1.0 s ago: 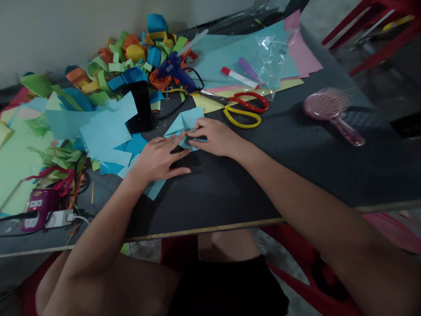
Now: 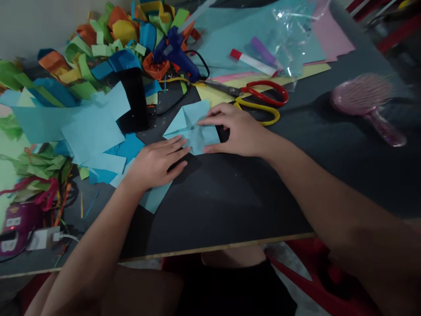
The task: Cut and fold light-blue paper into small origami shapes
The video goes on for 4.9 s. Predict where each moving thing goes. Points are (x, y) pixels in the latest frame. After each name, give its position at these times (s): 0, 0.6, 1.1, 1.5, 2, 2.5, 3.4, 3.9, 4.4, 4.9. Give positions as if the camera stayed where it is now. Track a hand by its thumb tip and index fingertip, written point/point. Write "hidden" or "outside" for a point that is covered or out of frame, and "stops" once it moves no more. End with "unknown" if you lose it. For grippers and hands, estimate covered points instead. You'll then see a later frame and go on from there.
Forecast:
folded light-blue origami paper: (193, 127) (193, 128) (190, 128) (184, 124) (183, 124) (182, 125) (184, 124) (190, 134) stops
left hand: (184, 163)/(191, 150) (179, 159)/(188, 150) (189, 170)/(190, 153) (191, 165)/(189, 146) (189, 162)/(175, 145) (188, 163)/(168, 144) (192, 164)/(177, 141) (180, 152)/(179, 146) (180, 154)/(187, 151) (180, 159)/(186, 161)
right hand: (201, 149)/(196, 126) (211, 149)/(203, 123) (203, 142)/(191, 124) (199, 153)/(183, 145) (199, 150)/(186, 143) (199, 150)/(186, 142) (217, 144)/(200, 146) (205, 152)/(201, 158) (193, 141)/(194, 140) (191, 140)/(192, 140)

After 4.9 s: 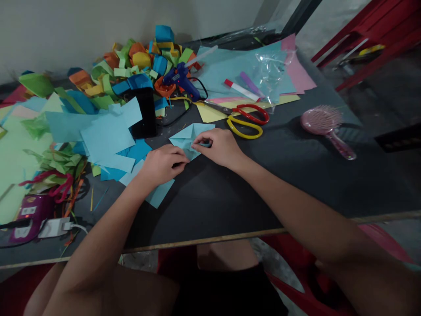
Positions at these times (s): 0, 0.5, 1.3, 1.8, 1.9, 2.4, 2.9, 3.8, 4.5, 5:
left hand: (183, 162)/(188, 165) (187, 166)/(186, 167) (187, 166)/(187, 167) (184, 162)/(190, 164) (184, 163)/(189, 166) (185, 165)/(189, 167) (181, 158)/(190, 150) stops
right hand: (193, 147)/(194, 147) (193, 145)/(193, 143) (194, 144)/(193, 138) (193, 144)/(193, 136) (193, 145)/(193, 136) (192, 143)/(194, 139) (193, 144)/(192, 148) (192, 156)/(190, 147) (192, 156)/(191, 147) (194, 157)/(195, 149)

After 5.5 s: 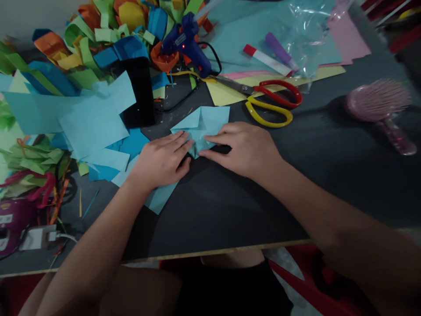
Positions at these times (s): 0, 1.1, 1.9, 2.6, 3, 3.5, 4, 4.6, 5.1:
left hand: (189, 158)/(194, 144) (188, 159)/(197, 145) (187, 157)/(195, 144) (186, 156)/(194, 148) (186, 156)/(194, 147) (188, 155)/(194, 144) (191, 158)/(194, 144) (189, 159)/(195, 146) (187, 161)/(193, 158)
right hand: (201, 151)/(203, 140) (201, 150)/(204, 135) (201, 150)/(204, 124) (208, 151)/(208, 139) (234, 143)/(220, 153) (216, 147)/(220, 150) (215, 147)/(220, 148) (213, 146)/(200, 127) (212, 147)/(196, 140)

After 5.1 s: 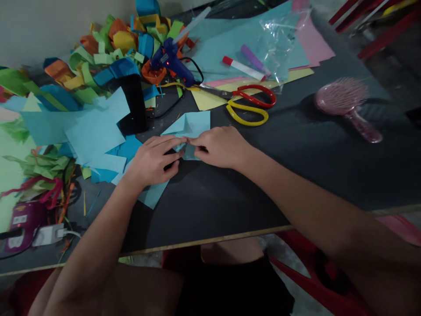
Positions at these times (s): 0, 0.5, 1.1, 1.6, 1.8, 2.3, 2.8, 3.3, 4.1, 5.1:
folded light-blue origami paper: (189, 133) (187, 133) (186, 134) (185, 133) (185, 134) (185, 134) (184, 135) (183, 135) (190, 145) (187, 149)
left hand: (177, 161)/(183, 159) (181, 165)/(176, 172) (178, 163)/(186, 159) (184, 160)/(180, 156) (183, 167)/(183, 157) (169, 163)/(176, 157) (163, 150)/(160, 154) (157, 149)/(155, 155) (176, 164)/(187, 153) (174, 172)/(182, 175)
right hand: (199, 148)/(186, 143) (198, 149)/(183, 139) (199, 145)/(183, 140) (198, 145)/(183, 139) (193, 150)/(183, 139) (187, 157)/(183, 139) (188, 157)/(182, 139) (187, 159)/(182, 139) (206, 147)/(198, 153) (201, 161)/(200, 152)

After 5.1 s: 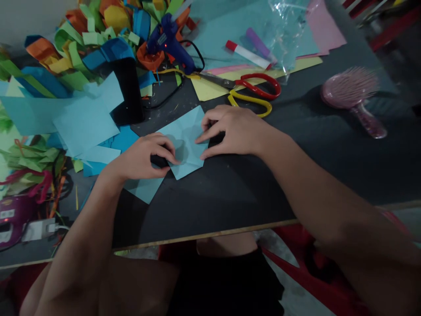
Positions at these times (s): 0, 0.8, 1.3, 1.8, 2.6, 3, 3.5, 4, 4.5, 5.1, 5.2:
folded light-blue origami paper: (185, 141) (184, 140) (181, 137) (179, 138) (180, 137) (182, 139) (183, 134) stops
left hand: (170, 166)/(179, 169) (193, 161)/(188, 153) (194, 167)/(198, 163) (194, 175)/(200, 166) (191, 172)/(199, 166) (174, 180)/(184, 148) (186, 145)/(181, 149) (187, 144)/(181, 145) (196, 163)/(186, 147) (205, 176)/(187, 145) (207, 180)/(187, 147)
right hand: (199, 155)/(198, 145) (196, 152)/(198, 144) (198, 152)/(198, 145) (197, 152)/(189, 132) (194, 132)/(190, 127) (190, 148)/(185, 145) (190, 149)/(185, 141) (192, 148)/(186, 137) (192, 148)/(187, 138) (194, 152)/(186, 148) (194, 154)/(186, 148)

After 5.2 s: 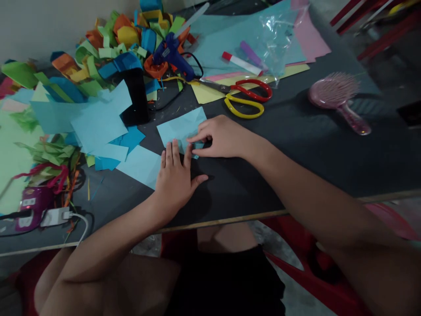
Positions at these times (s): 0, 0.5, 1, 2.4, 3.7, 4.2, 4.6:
folded light-blue origami paper: (183, 132) (183, 132) (183, 131) (182, 131) (192, 134) (193, 135) (191, 138)
left hand: (206, 174)/(188, 144) (203, 170)/(197, 158) (198, 169)/(196, 159) (192, 159)/(189, 143) (184, 150)/(187, 135) (183, 154)/(187, 133) (182, 155)/(188, 136)
right hand: (194, 150)/(187, 145) (194, 147)/(186, 141) (187, 151)/(183, 135) (193, 143)/(185, 132) (198, 147)/(195, 152) (196, 148)/(196, 153) (193, 145)/(196, 145)

